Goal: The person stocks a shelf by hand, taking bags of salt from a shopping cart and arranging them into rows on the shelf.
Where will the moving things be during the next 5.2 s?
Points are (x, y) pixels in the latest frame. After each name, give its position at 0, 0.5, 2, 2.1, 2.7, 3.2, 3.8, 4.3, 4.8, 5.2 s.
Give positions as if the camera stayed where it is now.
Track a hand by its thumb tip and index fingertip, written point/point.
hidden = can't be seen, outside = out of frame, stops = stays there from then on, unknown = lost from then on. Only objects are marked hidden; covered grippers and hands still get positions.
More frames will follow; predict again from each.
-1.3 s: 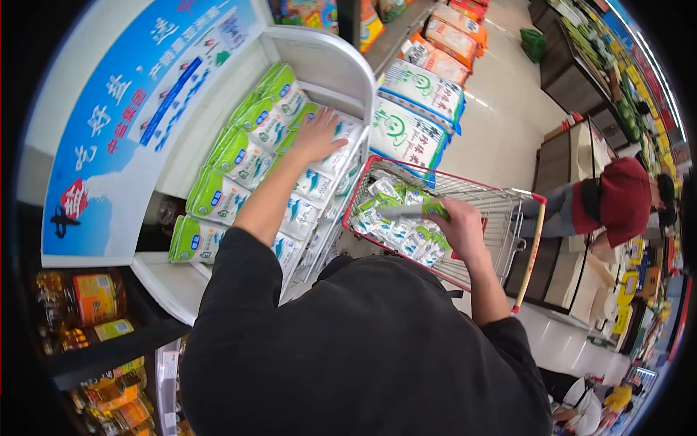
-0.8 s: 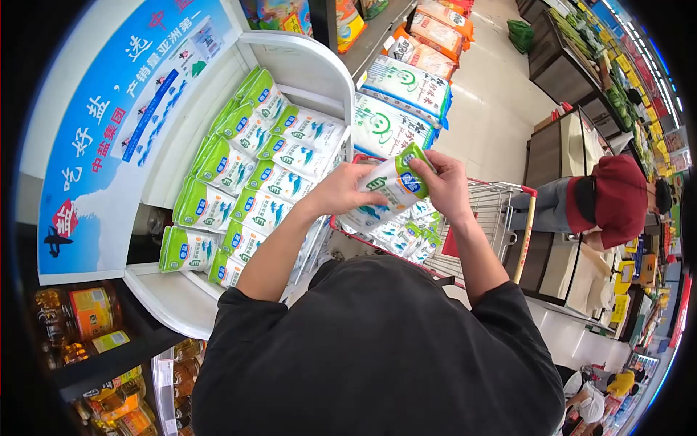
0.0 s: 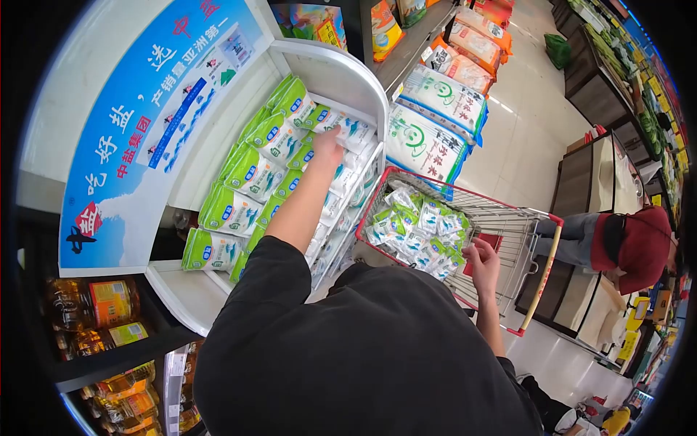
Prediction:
bunch of green and white salt bags: hidden hidden hidden hidden hidden (447, 255) (443, 251) (444, 245) (401, 294) (307, 304)
left hand: (340, 125)/(335, 118) (348, 142)/(327, 151) (367, 151)/(355, 125) (367, 160)/(348, 130) (328, 230)/(296, 211) (333, 218)/(322, 196) (341, 216)/(333, 195) (337, 219)/(327, 196) (395, 316)/(395, 282) (327, 331)/(315, 301)
right hand: (471, 248)/(472, 239) (455, 253)/(458, 244) (434, 286)/(437, 280) (435, 288)/(438, 282) (464, 276)/(465, 271) (465, 263)/(465, 264) (453, 261)/(454, 253) (455, 252)/(451, 248) (423, 275)/(423, 258) (328, 301)/(318, 285)

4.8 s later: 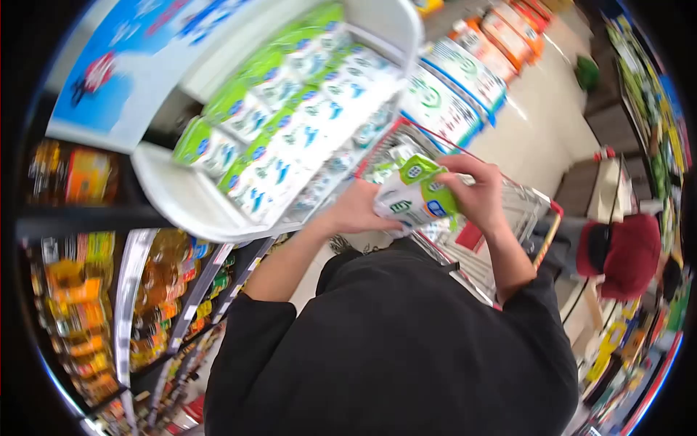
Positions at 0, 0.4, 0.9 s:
bunch of green and white salt bags: (414, 194) (304, 193) (286, 170)
left hand: (397, 233)/(402, 197) (318, 234)/(312, 199) (305, 203)/(282, 203)
right hand: (440, 178)/(441, 163) (326, 201)/(317, 186) (290, 185)/(290, 175)

